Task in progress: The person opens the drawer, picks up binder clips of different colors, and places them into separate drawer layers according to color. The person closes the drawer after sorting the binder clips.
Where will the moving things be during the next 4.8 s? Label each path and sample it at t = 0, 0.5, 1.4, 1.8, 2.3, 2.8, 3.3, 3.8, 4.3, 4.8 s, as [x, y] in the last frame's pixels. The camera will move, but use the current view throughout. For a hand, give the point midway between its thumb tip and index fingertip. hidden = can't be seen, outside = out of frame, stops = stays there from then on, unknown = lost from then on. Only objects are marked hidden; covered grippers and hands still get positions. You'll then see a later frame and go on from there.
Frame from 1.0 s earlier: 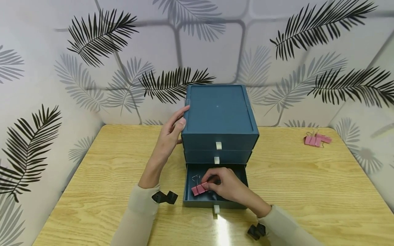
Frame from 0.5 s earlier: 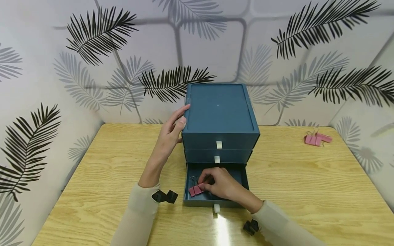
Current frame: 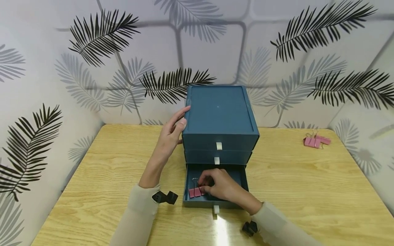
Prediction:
right hand: [201, 182] [207, 177] [241, 161] [259, 149] [278, 142] [298, 137] [311, 139] [321, 138] [319, 137] [310, 139]

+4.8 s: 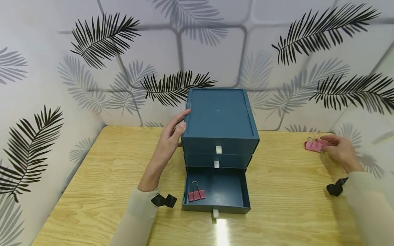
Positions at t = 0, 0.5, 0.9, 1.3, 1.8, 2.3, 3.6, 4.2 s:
pink binder clip: [324, 143] [321, 147] [327, 150] [321, 147] [314, 148] [309, 148] [295, 151] [285, 154]
right hand: [312, 142] [309, 144] [312, 147] [311, 143] [305, 139] [297, 141] [290, 149] [283, 152]

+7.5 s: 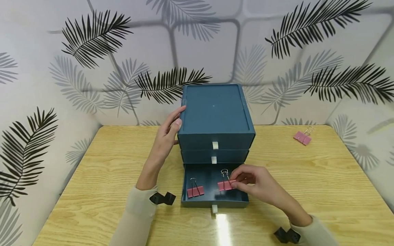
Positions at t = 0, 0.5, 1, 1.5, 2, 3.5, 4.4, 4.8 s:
pink binder clip: [226, 185] [218, 189] [212, 187] stops
right hand: [230, 178] [221, 181] [214, 179] [213, 178] [214, 176] [249, 159] [278, 139] [291, 132]

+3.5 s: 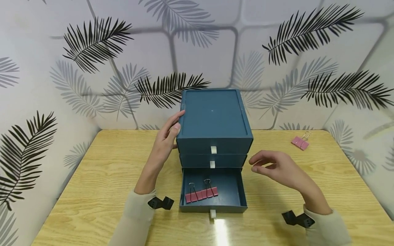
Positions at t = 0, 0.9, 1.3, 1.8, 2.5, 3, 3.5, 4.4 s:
right hand: [247, 163] [276, 143] [289, 136] [300, 133] [296, 138] [294, 140] stops

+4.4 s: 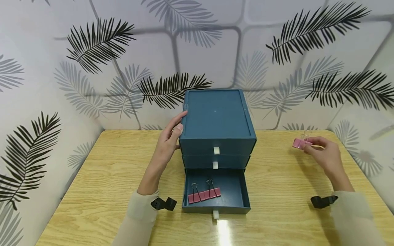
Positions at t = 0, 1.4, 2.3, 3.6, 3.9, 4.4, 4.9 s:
pink binder clip: [301, 144] [287, 153] [267, 162] [254, 177] [252, 184] [241, 187] [231, 187]
right hand: [296, 142] [284, 150] [266, 158] [254, 173] [251, 178] [241, 180] [231, 180]

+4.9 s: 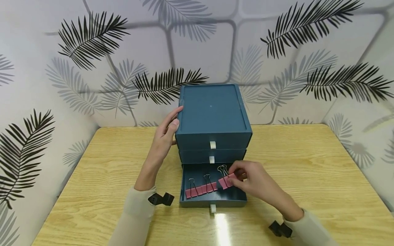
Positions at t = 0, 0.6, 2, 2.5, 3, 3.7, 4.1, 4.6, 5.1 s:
blue bottom drawer with white pull tab: [213, 188] [213, 188] [213, 188] [213, 188] [213, 188] [213, 188] [213, 187] [213, 181] [212, 173]
pink binder clip: [227, 181] [215, 182] [214, 180] [211, 175] stops
right hand: [228, 175] [220, 176] [221, 171] [223, 184] [222, 201] [214, 207] [214, 203] [213, 195] [212, 181]

